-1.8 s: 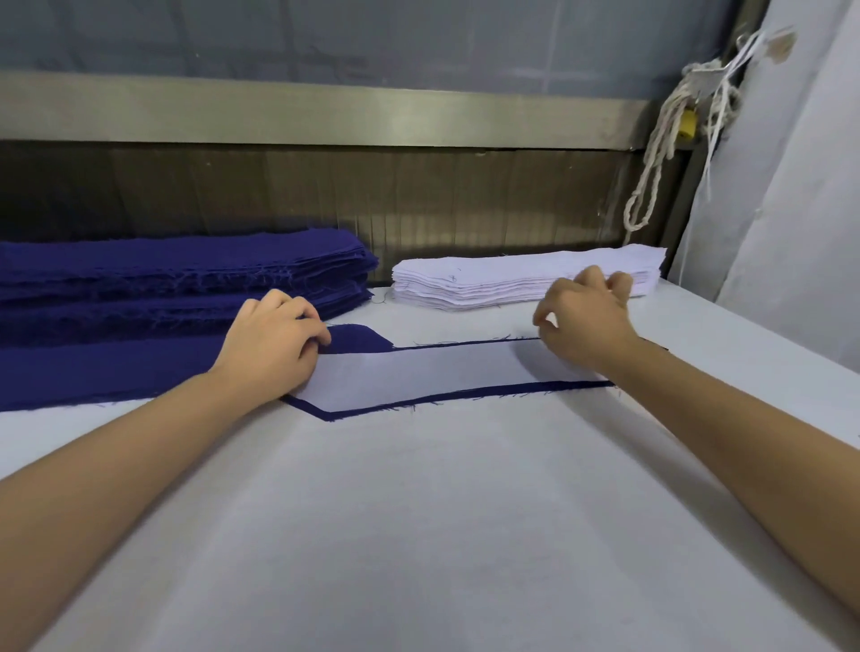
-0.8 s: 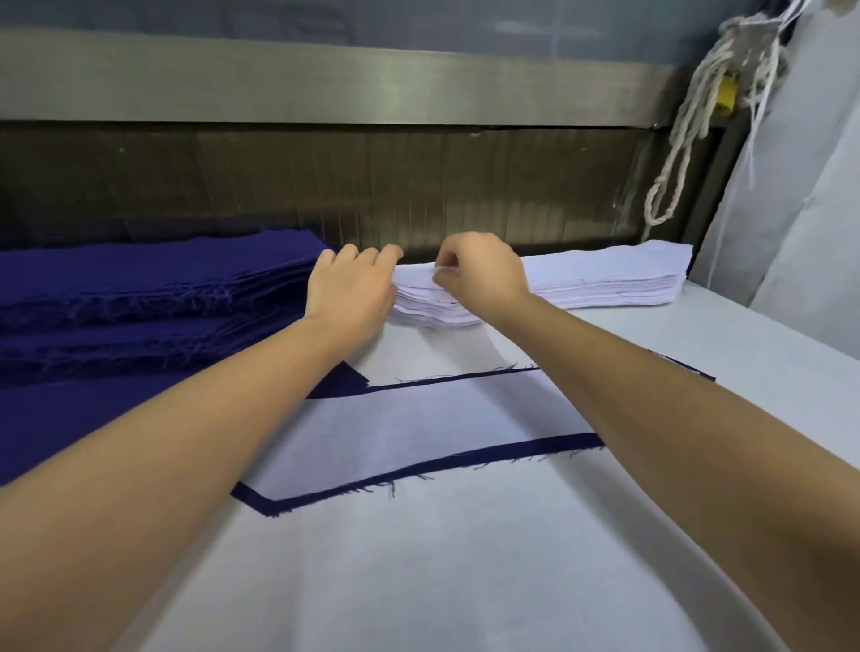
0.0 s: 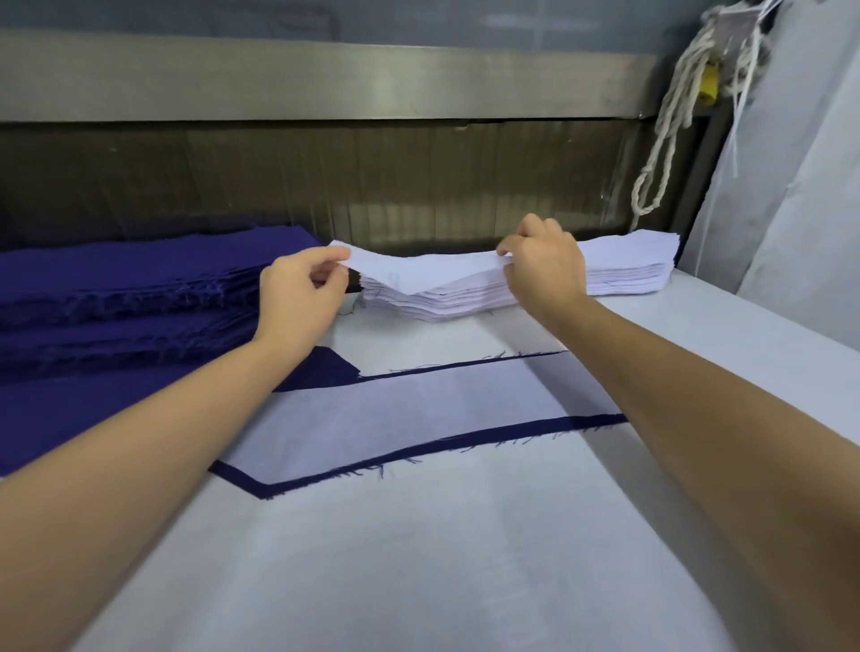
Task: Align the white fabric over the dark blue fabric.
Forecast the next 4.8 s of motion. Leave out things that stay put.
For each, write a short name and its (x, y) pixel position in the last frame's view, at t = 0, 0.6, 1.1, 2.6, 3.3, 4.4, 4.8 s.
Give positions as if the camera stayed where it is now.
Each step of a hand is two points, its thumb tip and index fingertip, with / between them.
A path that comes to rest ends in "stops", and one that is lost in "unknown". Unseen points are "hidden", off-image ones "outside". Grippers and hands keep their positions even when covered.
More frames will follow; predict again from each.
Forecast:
white fabric strip: (494, 263) (422, 311) (411, 394) (431, 409) (436, 411) stops
left hand: (335, 262)/(344, 247) (253, 316)/(247, 278) (200, 377)/(216, 325) (191, 412)/(225, 377) (208, 406)/(220, 374) (217, 417)/(234, 385) (216, 422)/(239, 387)
right hand: (521, 249)/(504, 237) (532, 291)/(529, 292) (566, 335)/(556, 338) (636, 357)/(611, 335) (654, 362)/(622, 338) (687, 354)/(630, 346) (680, 355)/(632, 349)

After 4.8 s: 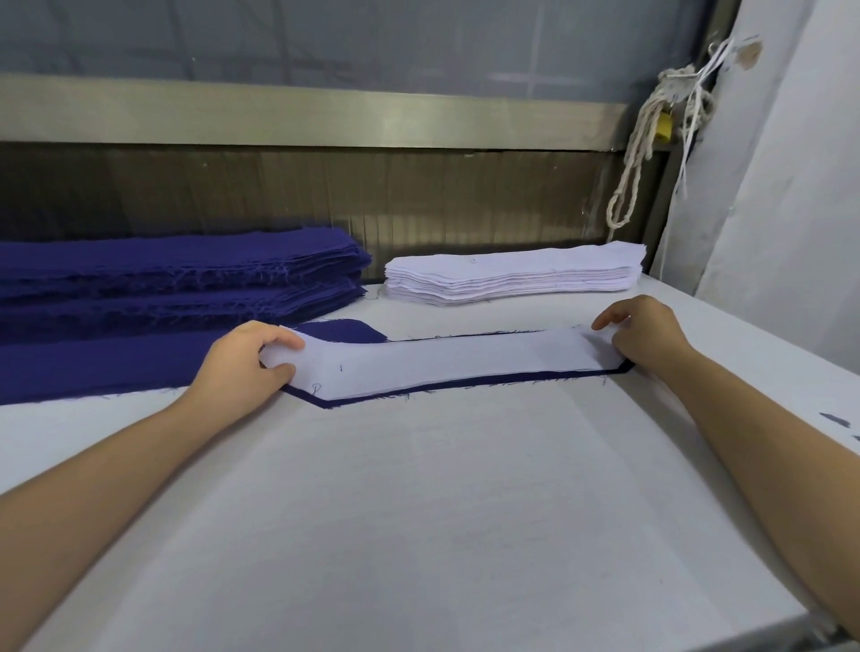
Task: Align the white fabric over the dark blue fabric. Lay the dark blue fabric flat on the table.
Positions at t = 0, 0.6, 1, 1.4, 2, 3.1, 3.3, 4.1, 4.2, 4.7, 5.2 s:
dark blue fabric strip: (175, 251) (175, 251) (175, 251) (175, 251) (151, 240) (234, 248) (303, 265) (431, 336) (434, 337) (434, 341) (445, 344)
left hand: (284, 364)/(300, 340) (280, 352)/(299, 352) (259, 261)/(257, 245) (268, 247)/(271, 242) (264, 231)/(262, 226) (240, 263)/(243, 253) (251, 287)/(260, 271) (252, 327)/(277, 302) (255, 319)/(277, 296) (260, 318)/(275, 296) (264, 312)/(275, 304)
right hand: (633, 331)/(598, 328) (592, 328)/(576, 330) (404, 264)/(386, 259) (317, 247)/(301, 237) (296, 237)/(296, 234) (455, 234)/(440, 260) (520, 278)/(515, 267) (586, 312)/(574, 301) (588, 306)/(574, 296) (607, 292)/(584, 295) (611, 315)/(592, 308)

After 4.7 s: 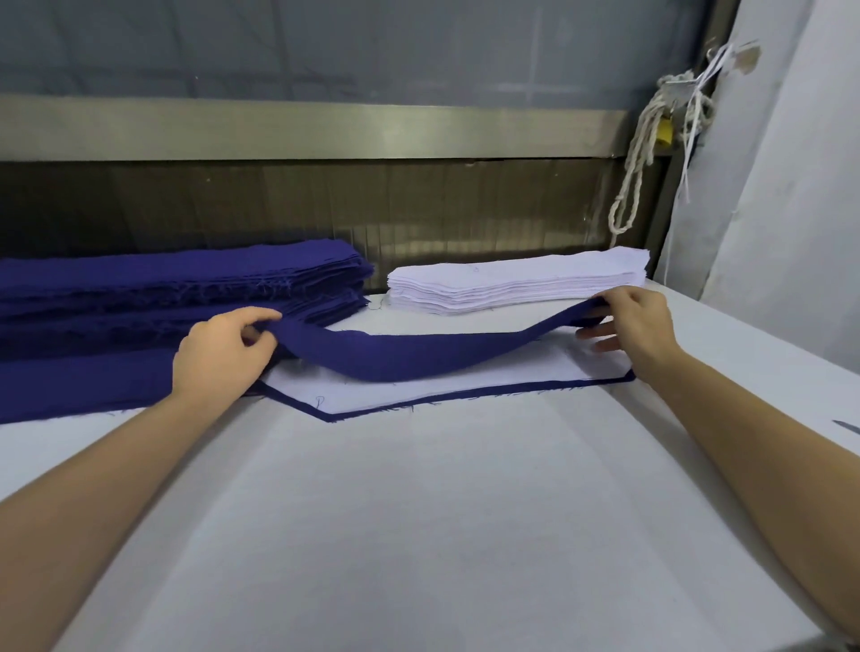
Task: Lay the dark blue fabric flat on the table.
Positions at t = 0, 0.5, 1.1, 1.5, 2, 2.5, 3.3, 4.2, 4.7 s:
dark blue fabric strip: (437, 354) (448, 356) (454, 371) (455, 370) (456, 369) (444, 366) (422, 357) (171, 373) (188, 377)
left hand: (263, 331)/(277, 309) (267, 326)/(278, 317) (293, 379)/(302, 372) (293, 371)/(302, 372) (297, 378)/(306, 357) (288, 363)/(302, 328) (256, 347)/(257, 303) outside outside
right hand: (611, 299)/(587, 302) (615, 322)/(596, 315) (623, 339)/(612, 345) (635, 337)/(611, 341) (628, 341)/(623, 329) (624, 343)/(618, 345) (592, 326)/(591, 319) (353, 341)/(363, 313) (329, 291)/(334, 267)

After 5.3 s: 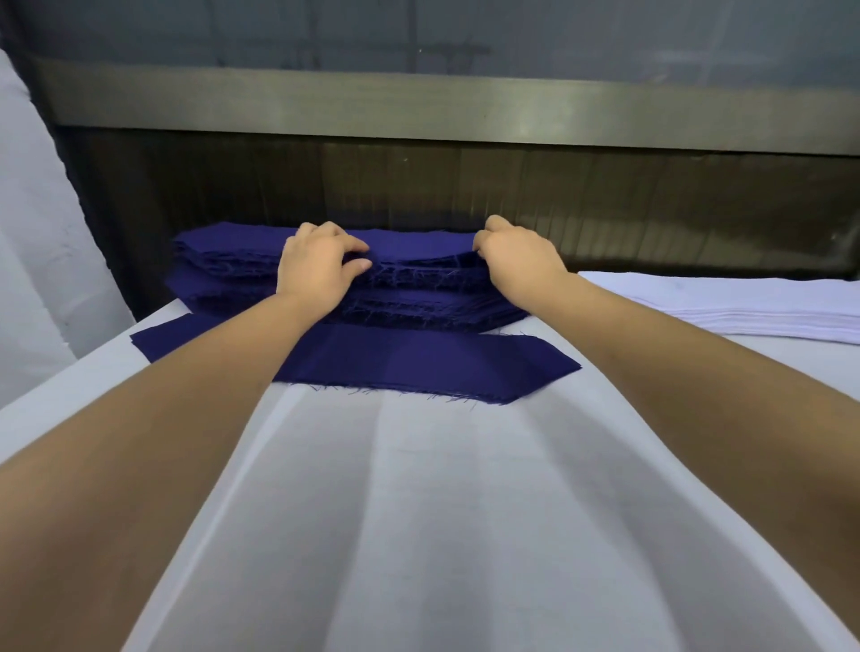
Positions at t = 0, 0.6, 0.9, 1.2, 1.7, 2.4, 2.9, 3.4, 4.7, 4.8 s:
dark blue fabric strip: (370, 242) (373, 241) (378, 241) (393, 237) (392, 233) (335, 238) (400, 230) (381, 241) (604, 381) (614, 390)
left hand: (363, 251)/(362, 237) (366, 238)/(367, 239) (369, 239)/(371, 234) (393, 238)/(392, 231) (386, 228)/(388, 220) (429, 218)/(421, 209) (389, 225)/(393, 215) (357, 240)/(358, 233) (474, 373)/(477, 379) (481, 380)/(483, 385)
right hand: (505, 254)/(485, 246) (500, 233)/(483, 227) (494, 237)/(482, 230) (470, 230)/(476, 226) (469, 223)/(472, 208) (467, 202)/(456, 199) (486, 236)/(479, 217) (571, 252)/(562, 248) (826, 388)/(846, 404) (836, 408)/(839, 410)

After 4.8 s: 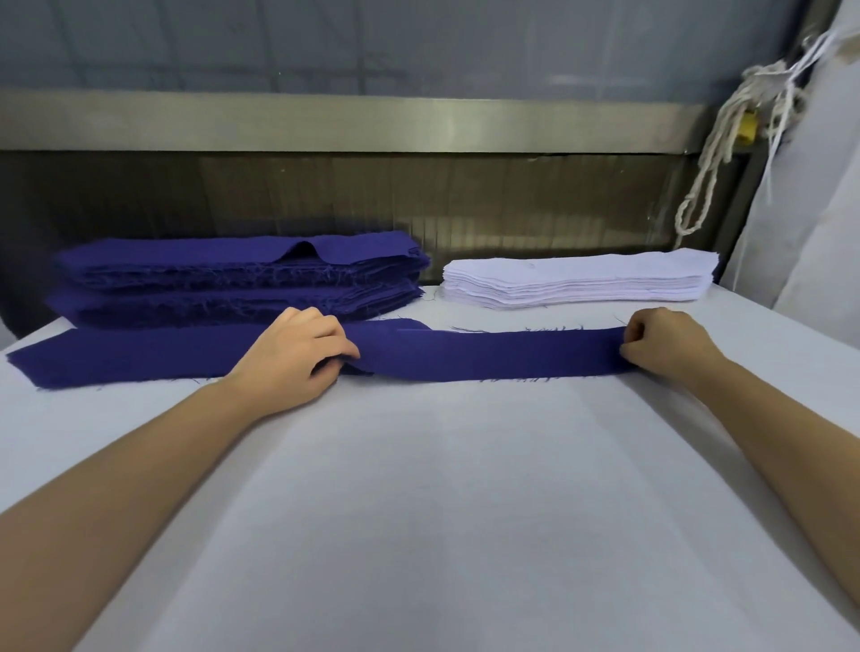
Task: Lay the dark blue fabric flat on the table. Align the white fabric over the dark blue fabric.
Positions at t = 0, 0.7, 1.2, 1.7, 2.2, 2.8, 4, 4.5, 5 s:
dark blue fabric strip: (470, 355) (483, 360) (487, 365) (492, 366) (506, 379) stops
white fabric strip: (579, 266) (579, 266) (579, 266) (579, 266) (579, 266) (582, 266) (585, 264) (582, 264) (534, 270)
left hand: (340, 354)/(352, 361) (357, 366)/(367, 333) (357, 361)/(369, 344) (360, 369)/(378, 341) (424, 313)/(428, 297) (450, 279)/(447, 270) (476, 249)/(465, 228) (487, 262)/(490, 235) (416, 275)/(423, 256)
right hand: (633, 349)/(633, 350) (593, 349)/(611, 323) (594, 336)/(625, 321) (578, 322)/(601, 303) (506, 272)/(502, 269) (528, 271)/(518, 277) (514, 239)/(515, 247) (514, 257)/(511, 241) (593, 262)/(584, 256)

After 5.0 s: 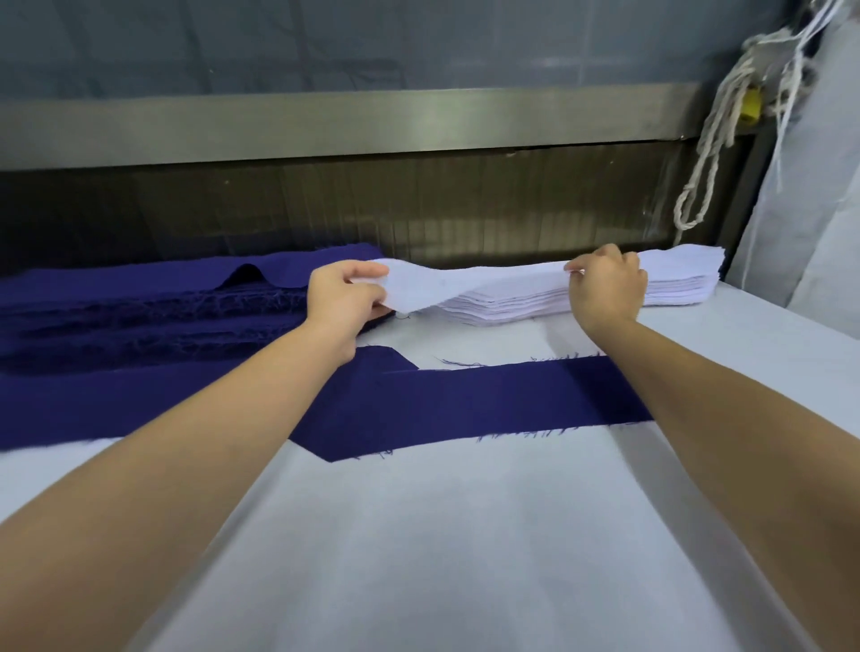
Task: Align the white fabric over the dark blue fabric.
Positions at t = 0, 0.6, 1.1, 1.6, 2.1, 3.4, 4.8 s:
white fabric strip: (517, 280) (472, 327) (486, 389) (483, 386) (485, 396) (490, 391) (492, 391)
left hand: (380, 295)/(386, 273) (313, 339)/(328, 339) (326, 377)/(335, 374) (312, 381)/(326, 370) (311, 388)/(323, 377) (313, 404)/(331, 390) (277, 332)/(289, 331)
right hand: (584, 267)/(574, 260) (616, 315)/(599, 312) (665, 342)/(643, 335) (673, 361)/(637, 353) (668, 369)/(638, 359) (675, 365)/(649, 357) (528, 324)/(515, 318)

